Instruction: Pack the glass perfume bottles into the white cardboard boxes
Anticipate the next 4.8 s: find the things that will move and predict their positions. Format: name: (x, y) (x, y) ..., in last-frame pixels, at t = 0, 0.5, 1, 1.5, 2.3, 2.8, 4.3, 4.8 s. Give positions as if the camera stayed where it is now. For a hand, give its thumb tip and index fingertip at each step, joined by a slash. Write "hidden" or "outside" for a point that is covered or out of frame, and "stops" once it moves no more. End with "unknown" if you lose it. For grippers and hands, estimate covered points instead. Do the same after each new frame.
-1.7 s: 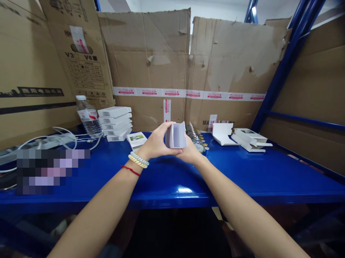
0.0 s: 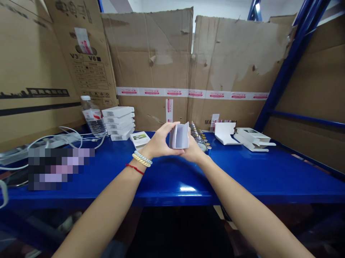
plain white cardboard insert: (180, 136) (178, 136) (177, 129) (179, 129) (176, 133) (176, 130) (176, 140) (172, 132)
left hand: (184, 153)/(182, 124) (168, 126)/(175, 122) (170, 129)/(170, 121) (171, 137)/(169, 125) (171, 136)/(168, 128) (175, 134)/(169, 126) (178, 142)/(175, 123) (177, 132)/(168, 121)
right hand: (171, 151)/(173, 128) (173, 150)/(169, 127) (177, 145)/(177, 127) (174, 138)/(179, 124) (173, 138)/(185, 123) (174, 137)/(183, 123) (169, 152)/(177, 129) (175, 138)/(175, 126)

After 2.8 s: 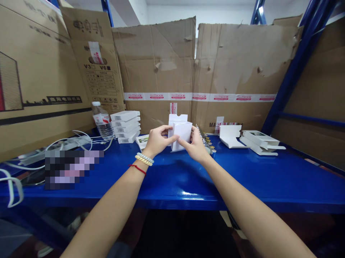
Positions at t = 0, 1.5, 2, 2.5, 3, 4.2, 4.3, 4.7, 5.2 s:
plain white cardboard insert: (180, 133) (179, 143) (175, 135) (180, 136) (186, 138) (204, 129) (204, 130) (173, 151) (174, 156)
white box with green picture: (144, 142) (144, 142) (144, 142) (144, 142) (149, 146) (175, 139) (175, 138) (142, 126) (159, 126)
left hand: (179, 137)/(174, 129) (183, 145)/(179, 126) (181, 135)/(172, 124) (184, 141)/(176, 131) (153, 134)/(137, 134) (166, 150)/(176, 130) (165, 149)/(175, 129) (152, 129)/(136, 121) (165, 128)/(152, 120)
right hand: (178, 140)/(187, 126) (173, 154)/(181, 132) (179, 141)/(180, 129) (175, 147)/(185, 129) (181, 141)/(189, 130) (205, 132)/(191, 121) (204, 132)/(190, 122) (172, 155)/(178, 140) (172, 151)/(177, 135)

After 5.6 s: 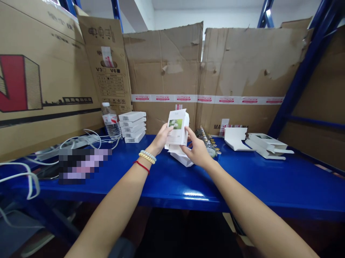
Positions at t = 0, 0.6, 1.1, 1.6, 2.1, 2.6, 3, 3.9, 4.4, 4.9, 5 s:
white box with green picture: (177, 129) (183, 125) (183, 132) (183, 134) (184, 126) (186, 125) (185, 124) (185, 137) (186, 136) (185, 132) (180, 127)
left hand: (175, 126)/(175, 123) (176, 146)/(178, 121) (174, 132)/(175, 129) (179, 133)/(175, 128) (179, 134)/(178, 126) (182, 137)/(180, 120) (185, 146)/(181, 123) (181, 143)/(180, 133) (182, 146)/(183, 132) (178, 135)/(181, 126) (172, 131)/(173, 122)
right hand: (182, 146)/(184, 126) (187, 145)/(191, 121) (191, 138)/(186, 127) (190, 143)/(188, 125) (190, 136)/(191, 124) (191, 135)/(197, 120) (191, 134)/(194, 122) (190, 137)/(189, 126) (189, 137)/(191, 132) (187, 139)/(188, 127) (185, 140)/(189, 125)

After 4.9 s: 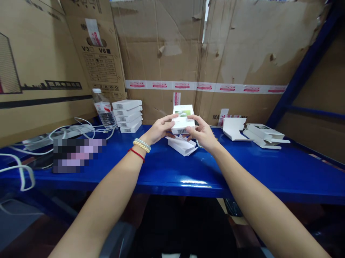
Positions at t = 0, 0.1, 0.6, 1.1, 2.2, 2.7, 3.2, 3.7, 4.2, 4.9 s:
plain white cardboard insert: (182, 145) (182, 145) (182, 145) (178, 149) (183, 130) (181, 131) (178, 135) (179, 133) (182, 130) (193, 133)
white box with green picture: (183, 120) (178, 115) (150, 133) stops
left hand: (175, 124)/(178, 115) (170, 121)/(170, 111) (151, 127)/(144, 124) (171, 141)/(169, 144) (175, 120)/(170, 121) (180, 132)/(176, 123) (171, 118)/(172, 123) (170, 123)/(173, 125) (185, 134)/(173, 127) (184, 135)/(175, 124)
right hand: (185, 128)/(186, 117) (183, 129)/(187, 115) (189, 144)/(189, 142) (185, 144)/(185, 145) (180, 139)/(182, 130) (175, 146)/(180, 124) (177, 144)/(177, 127) (175, 150)/(175, 127) (175, 151)/(175, 130) (177, 151)/(174, 129)

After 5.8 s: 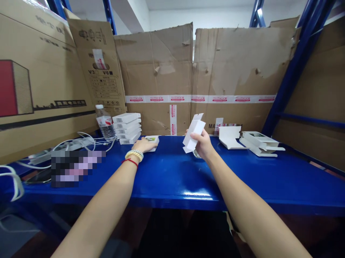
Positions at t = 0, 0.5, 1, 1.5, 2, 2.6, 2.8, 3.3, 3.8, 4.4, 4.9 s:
plain white cardboard insert: (194, 133) (209, 127) (203, 128) (199, 129) (193, 132) (190, 134) (192, 132) (193, 132) (208, 126) (210, 128) (202, 129)
white box with green picture: (151, 143) (172, 139) (176, 145) (178, 144) (178, 144) (177, 145) (177, 144) (179, 144) (180, 144) stops
left hand: (158, 144)/(148, 140) (163, 152)/(174, 136) (168, 157)/(180, 139) (169, 156)/(179, 140) (171, 158)/(177, 138) (173, 160)/(177, 140) (173, 160)/(177, 140) (178, 163)/(177, 139) (178, 160)/(180, 141) (170, 155)/(170, 147) (173, 153)/(178, 147)
right hand: (189, 134)/(192, 127) (210, 126)/(209, 119) (195, 129)/(208, 124) (186, 136)/(202, 126) (180, 145)/(193, 125) (180, 147)/(190, 128) (181, 145)/(192, 127) (184, 145)/(193, 125) (205, 128)/(207, 122) (209, 122)/(214, 124) (197, 127)/(208, 124)

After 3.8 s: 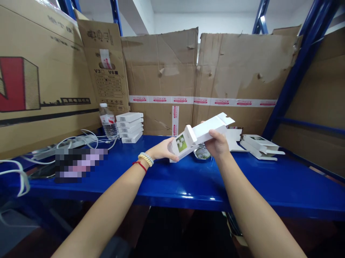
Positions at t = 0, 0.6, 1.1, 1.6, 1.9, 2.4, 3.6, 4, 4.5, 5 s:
plain white cardboard insert: (210, 128) (213, 129) (204, 130) (203, 130) (201, 131) (201, 130) (198, 132) (193, 133) (192, 138) (187, 134)
left hand: (180, 160)/(182, 142) (171, 155)/(172, 147) (174, 153)/(179, 148) (173, 151)/(177, 144) (174, 150)/(176, 145) (174, 149)/(177, 142) (176, 151)/(178, 145) (175, 149)/(180, 141) (174, 148)/(182, 139) (179, 152)/(180, 143)
right hand: (208, 130)/(209, 123) (211, 123)/(216, 126) (199, 128)/(210, 126) (197, 131)/(207, 123) (198, 129)/(210, 126) (191, 134)/(206, 125) (189, 135)/(205, 126) (187, 138)/(195, 127) (191, 137)/(195, 129) (190, 141)/(194, 129)

